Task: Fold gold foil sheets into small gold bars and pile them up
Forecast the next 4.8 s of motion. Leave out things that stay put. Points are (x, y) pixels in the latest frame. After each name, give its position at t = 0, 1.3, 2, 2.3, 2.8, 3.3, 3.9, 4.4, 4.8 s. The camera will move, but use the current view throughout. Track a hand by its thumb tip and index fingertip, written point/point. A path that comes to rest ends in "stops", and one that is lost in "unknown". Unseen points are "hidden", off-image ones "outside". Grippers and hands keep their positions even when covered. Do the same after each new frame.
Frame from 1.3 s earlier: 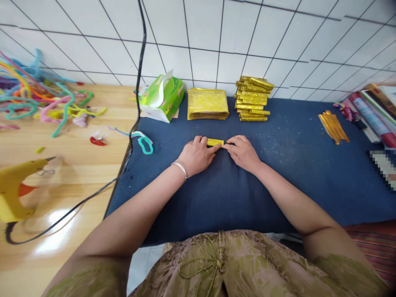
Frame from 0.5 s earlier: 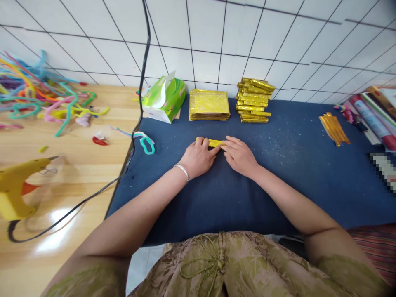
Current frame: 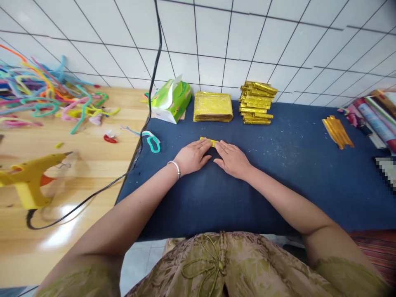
left hand: (211, 157)/(214, 143) (209, 157)/(208, 141) (211, 157)/(212, 142) (212, 157)/(212, 142) (208, 153)/(211, 142) (207, 143)/(207, 136) (205, 139)/(206, 140) (206, 140)/(209, 139) (206, 144)/(209, 143)
right hand: (215, 160)/(214, 143) (204, 157)/(205, 139) (216, 162)/(215, 144) (215, 154)/(217, 138) (222, 159)/(222, 142) (227, 146)/(226, 142) (230, 142)/(227, 141) stops

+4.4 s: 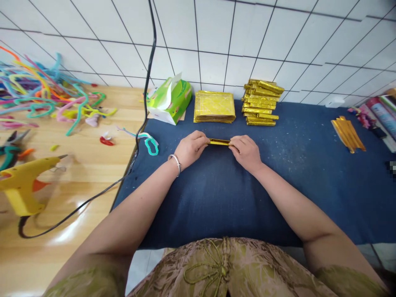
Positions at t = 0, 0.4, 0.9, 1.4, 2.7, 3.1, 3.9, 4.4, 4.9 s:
left hand: (206, 144)/(210, 143) (206, 148)/(210, 147) (207, 148)/(209, 149) (207, 146)/(207, 147) (211, 147)/(215, 147) (213, 152)/(214, 152) (209, 151)/(216, 146) (210, 152)/(215, 146) (212, 156)/(215, 147)
right hand: (233, 146)/(229, 146) (233, 148)/(229, 146) (232, 147)/(229, 148) (233, 147)/(233, 151) (233, 143)/(234, 144) (219, 154)/(215, 145) (230, 155)/(224, 149) (230, 154)/(226, 151) (229, 156)/(225, 152)

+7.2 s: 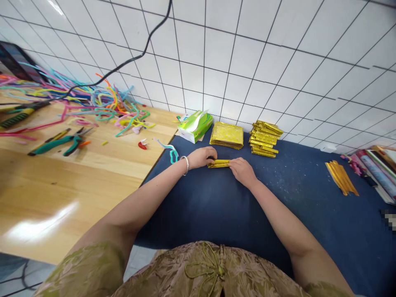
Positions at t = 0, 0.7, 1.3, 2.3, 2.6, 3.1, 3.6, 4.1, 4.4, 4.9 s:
left hand: (215, 161)/(217, 160) (211, 168)/(212, 164) (211, 162)/(209, 165) (211, 163)/(208, 159) (211, 163)/(211, 161) (211, 163)/(212, 160) (212, 163)/(213, 163) (212, 163)/(214, 163) (211, 164)/(214, 164) (210, 166)/(215, 163)

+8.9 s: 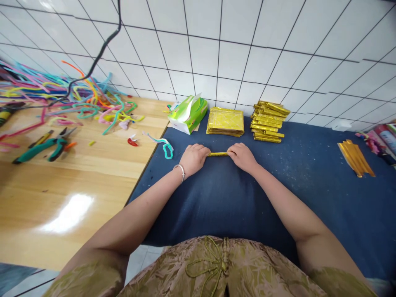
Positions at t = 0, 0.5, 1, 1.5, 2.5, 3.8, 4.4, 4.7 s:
folded gold foil strip: (218, 154) (218, 155) (219, 157) (238, 147) (237, 145) (236, 146) (234, 144) (234, 143)
left hand: (207, 154)/(210, 154) (209, 154)/(208, 154) (210, 158)/(212, 156) (234, 148)/(233, 150) (232, 146)/(229, 146) (233, 147)/(230, 148) (227, 145)/(227, 144) (226, 143)/(226, 142)
right hand: (229, 153)/(229, 155) (229, 153)/(229, 153) (231, 158)/(229, 157) (241, 148)/(238, 148) (246, 147)/(244, 148) (242, 148)/(240, 148) (244, 148)/(240, 145) (245, 148)/(240, 143)

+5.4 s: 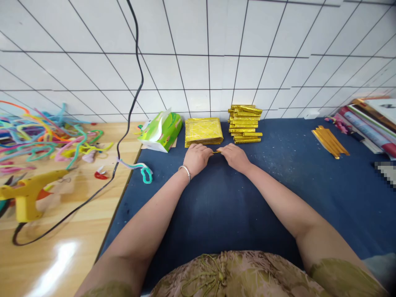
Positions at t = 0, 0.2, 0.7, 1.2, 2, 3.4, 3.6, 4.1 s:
left hand: (213, 155)/(212, 154) (215, 155)/(213, 157) (216, 156)/(214, 158) (213, 154)/(212, 155) (211, 153)/(210, 153) (203, 149)/(199, 151) (203, 149)/(198, 152) (210, 153)/(209, 154)
right hand: (223, 154)/(217, 151) (219, 155)/(217, 153) (220, 155)/(221, 158) (219, 155)/(219, 153) (220, 153)/(220, 153) (226, 147)/(225, 149) (226, 147)/(225, 150) (223, 150)/(221, 151)

